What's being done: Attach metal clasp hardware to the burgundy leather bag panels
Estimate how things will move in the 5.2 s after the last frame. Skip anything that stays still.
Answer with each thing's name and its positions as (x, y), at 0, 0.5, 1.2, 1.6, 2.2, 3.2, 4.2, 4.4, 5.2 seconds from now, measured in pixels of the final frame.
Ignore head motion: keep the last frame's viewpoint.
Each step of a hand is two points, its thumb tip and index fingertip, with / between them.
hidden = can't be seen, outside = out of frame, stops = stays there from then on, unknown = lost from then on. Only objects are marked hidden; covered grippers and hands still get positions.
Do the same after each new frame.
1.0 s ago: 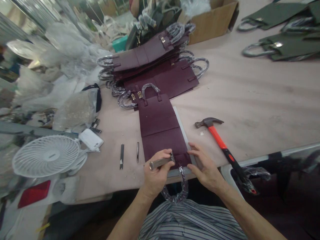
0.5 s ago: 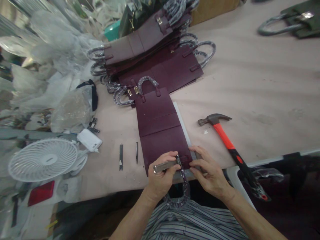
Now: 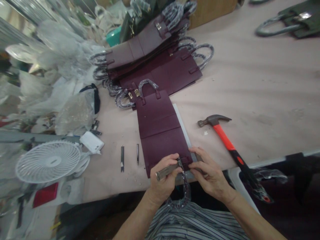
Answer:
thick steel punch tool: (167, 171) (170, 170) (175, 183) (172, 178) (172, 169) (180, 161) (186, 157) (184, 160) (166, 146)
left hand: (179, 168)/(178, 164) (180, 166)/(180, 165) (180, 173)/(182, 170) (179, 170)/(181, 168) (180, 165)/(182, 164) (183, 164)/(186, 162) (185, 164)/(189, 164) (186, 165)/(189, 165) (172, 154)/(176, 153)
right hand: (195, 168)/(189, 168) (195, 167)/(190, 168) (185, 151)/(187, 154) (183, 151)/(184, 151) (186, 150)/(190, 150) (231, 157)/(233, 151) unknown

